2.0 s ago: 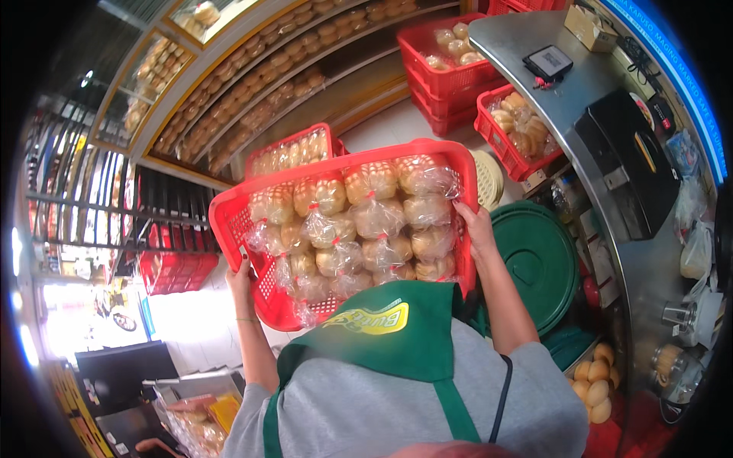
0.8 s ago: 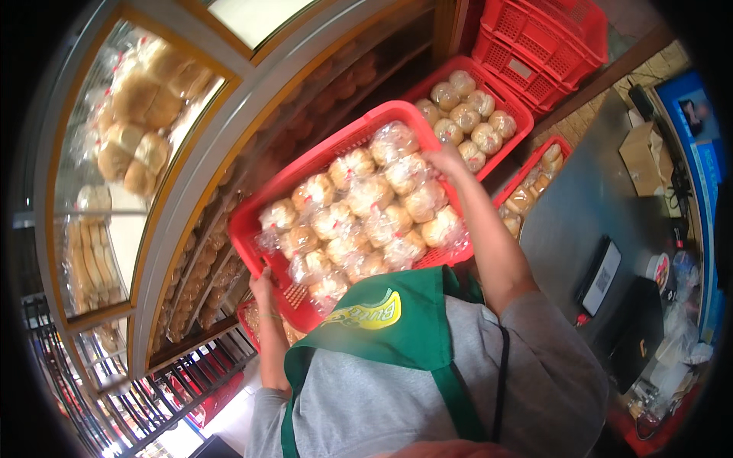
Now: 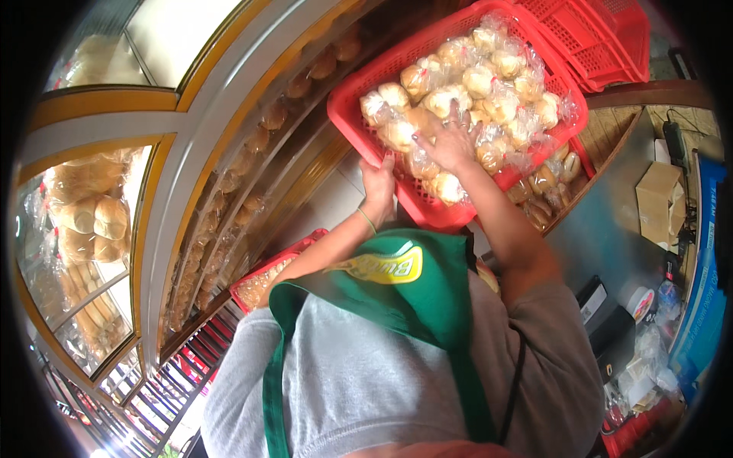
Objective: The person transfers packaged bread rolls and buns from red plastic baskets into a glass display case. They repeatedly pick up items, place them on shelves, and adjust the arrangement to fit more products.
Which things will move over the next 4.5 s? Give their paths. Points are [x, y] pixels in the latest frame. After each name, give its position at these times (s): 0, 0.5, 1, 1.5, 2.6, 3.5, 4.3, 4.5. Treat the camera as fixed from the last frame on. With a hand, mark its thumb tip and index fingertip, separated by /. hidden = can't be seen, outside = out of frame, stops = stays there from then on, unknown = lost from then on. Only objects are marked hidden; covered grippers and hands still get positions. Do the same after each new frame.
red plastic basket of bagged buns: [458, 112] [454, 96] stops
pair of clear bags of buns: [392, 117] [397, 111] [384, 88] hidden hidden hidden hidden hidden
clear bag of buns with red tie: hidden hidden hidden [423, 76] [408, 50] hidden hidden hidden
left hand: [388, 150]/[375, 150] [390, 133]/[405, 111] [381, 72]/[378, 67] unknown
right hand: [417, 137]/[434, 109] [420, 138]/[448, 103] [457, 104]/[476, 103] [427, 158]/[423, 122] [486, 50]/[488, 47] [543, 6]/[536, 4] outside [423, 89]/[412, 42]

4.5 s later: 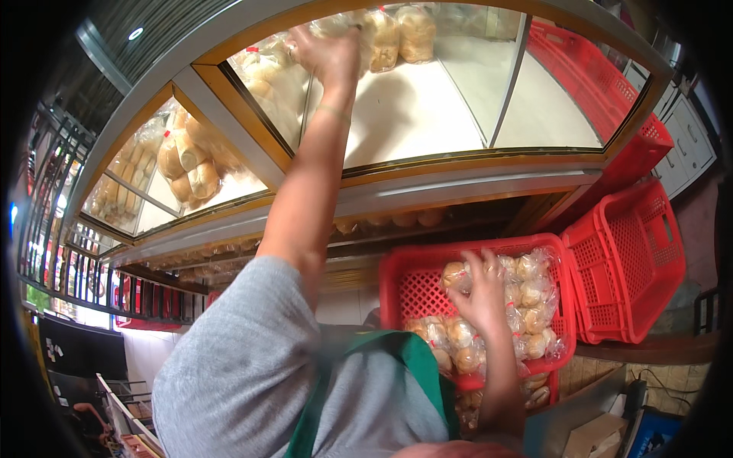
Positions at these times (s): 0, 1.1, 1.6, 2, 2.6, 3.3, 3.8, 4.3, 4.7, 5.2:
clear bag of buns with red tie: [338, 32] [326, 47] [347, 49] [347, 49] [345, 70] [337, 39] [326, 59] hidden hidden hidden
clear bag of buns with red tie: [458, 277] [464, 278] [491, 222] [478, 131] [414, 103] [389, 85] [388, 54] hidden hidden hidden
clear bag of buns with red tie: [464, 343] [464, 343] [464, 343] [464, 343] [464, 343] [464, 343] [464, 343] [464, 343] [464, 343] [465, 327]
left hand: [359, 25]/[306, 15] [313, 25]/[314, 20] [478, 77]/[468, 41] [453, 142]/[460, 85] [365, 75]/[356, 56] [332, 22]/[328, 20] [370, 44]/[359, 34] [407, 51]/[381, 32] [408, 350]/[445, 336] [434, 359]/[443, 352]
right hand: [451, 290]/[467, 253] [468, 292]/[471, 287] [537, 220]/[544, 214] [513, 188]/[545, 157] [397, 117]/[437, 71] [392, 101]/[418, 51] [360, 74]/[374, 65] [540, 272]/[557, 243] [459, 361]/[479, 327] [468, 345]/[480, 337]

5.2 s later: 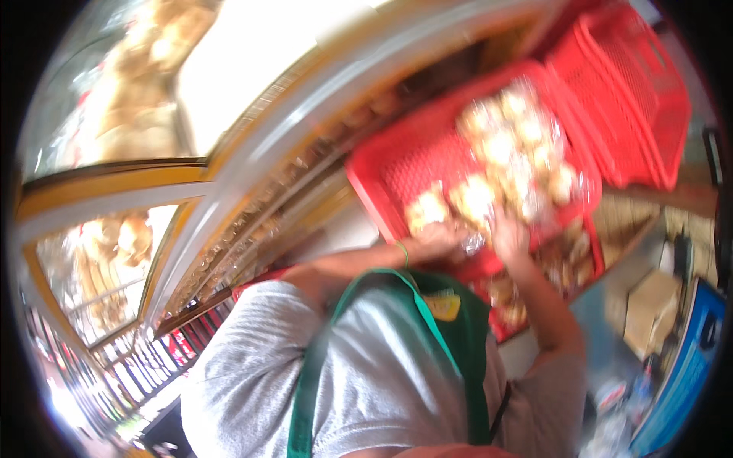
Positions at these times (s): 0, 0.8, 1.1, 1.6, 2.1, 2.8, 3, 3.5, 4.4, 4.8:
pair of clear bags of buns: [435, 220] outside outside outside outside outside outside outside outside hidden
clear bag of buns with red tie: [475, 202] [480, 208] [477, 208] [484, 225] [142, 74] [139, 60] [157, 69] [178, 33] [154, 77] [154, 77]
pair of clear bags of buns: hidden [522, 186] [522, 186] hidden hidden hidden hidden [519, 187] [500, 170] [207, 20]
right hand: [488, 218]/[495, 203] [487, 201]/[493, 200] [487, 202]/[491, 200] [492, 179]/[491, 184] unknown

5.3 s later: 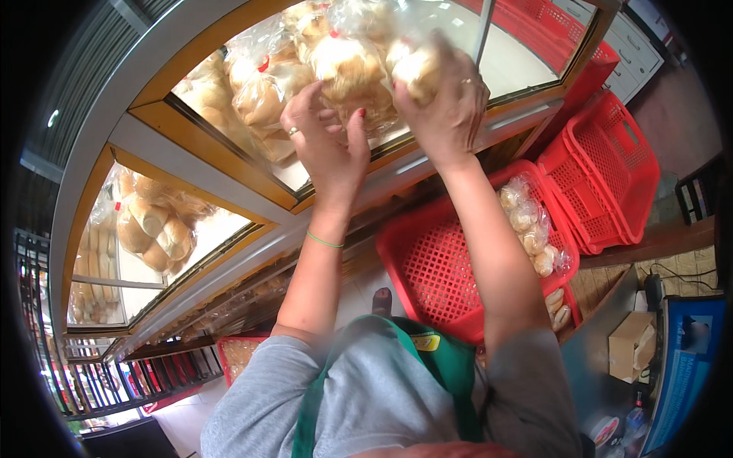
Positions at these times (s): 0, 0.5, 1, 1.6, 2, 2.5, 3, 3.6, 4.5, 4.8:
clear bag of buns with red tie: [273, 103] [270, 93] [270, 80] [267, 83] [279, 98] [279, 98] [279, 98] [279, 98] [268, 101] [282, 104]
pair of clear bags of buns: [378, 78] [369, 64] [367, 60] [368, 53] [370, 60] [366, 63] [363, 61] [379, 53] [346, 60] [361, 49]
left hand: [362, 117]/[318, 85] [325, 102]/[302, 74] [303, 83]/[271, 55] [304, 70]/[277, 50] [284, 12]/outside [266, 46]/[268, 33] [258, 58]/[265, 49] [352, 41]/[357, 14] [306, 126]/[305, 93] [353, 128]/[347, 91]
right hand: [397, 82]/[439, 35] [361, 81]/[378, 35] [354, 89]/[351, 46] [351, 89]/[351, 44] [353, 92]/[354, 44] [349, 88]/[360, 41] [349, 87]/[361, 38] [354, 82]/[360, 39] [336, 103]/[339, 51] [362, 101]/[369, 65]

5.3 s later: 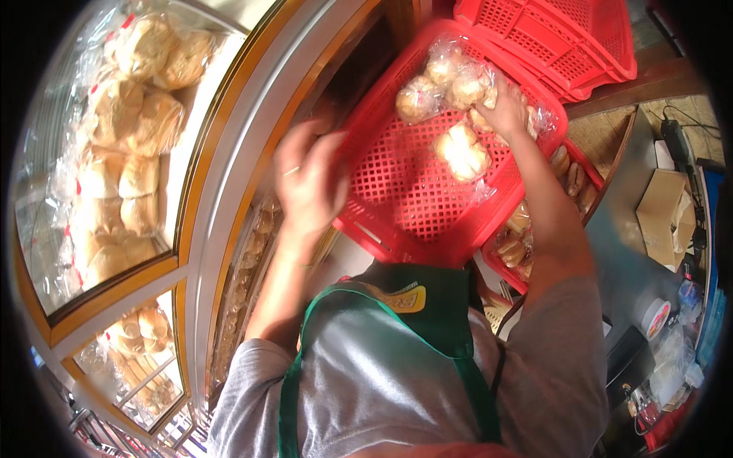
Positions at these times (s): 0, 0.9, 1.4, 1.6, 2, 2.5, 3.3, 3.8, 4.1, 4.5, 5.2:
clear bag of buns with red tie: [487, 109] [425, 56] outside outside outside outside stops
clear bag of buns with red tie: [419, 100] [429, 58] [433, 42] outside outside outside outside stops
clear bag of buns with red tie: hidden hidden [478, 88] [516, 59] outside outside outside outside outside [204, 26] [196, 10]
left hand: [330, 162]/[328, 131] [423, 85]/[388, 32] unknown
right hand: [475, 101]/[493, 68] [437, 75]/[443, 71] [471, 16]/[462, 2] outside unknown

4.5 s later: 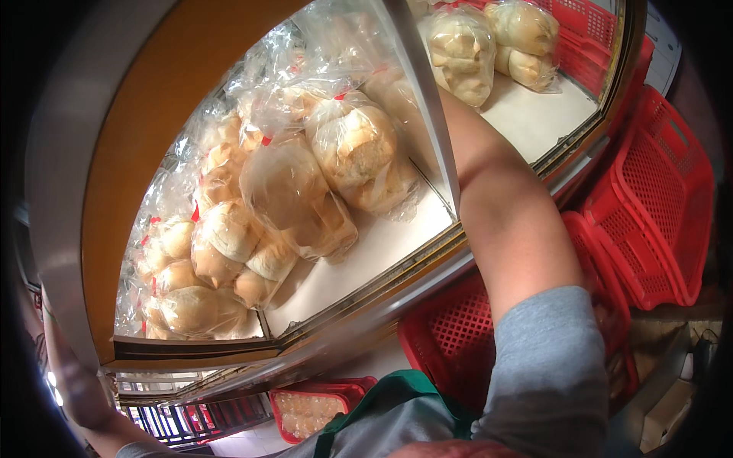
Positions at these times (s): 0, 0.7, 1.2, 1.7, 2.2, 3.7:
clear bag of buns with red tie: [525, 44] [525, 44] [525, 44] [525, 44] [525, 44] [455, 7]
clear bag of buns with red tie: [458, 55] [458, 55] [458, 55] [459, 41] [418, 19] hidden
clear bag of buns with red tie: [392, 101] [394, 80] [390, 80] [396, 83] stops
left hand: [50, 299]/[53, 251] [36, 284]/[46, 220] unknown
right hand: [359, 39]/[354, 6] [351, 50]/[334, 29] [357, 43]/[342, 25] [459, 54]/[442, 15] outside [369, 12]/[365, 4]

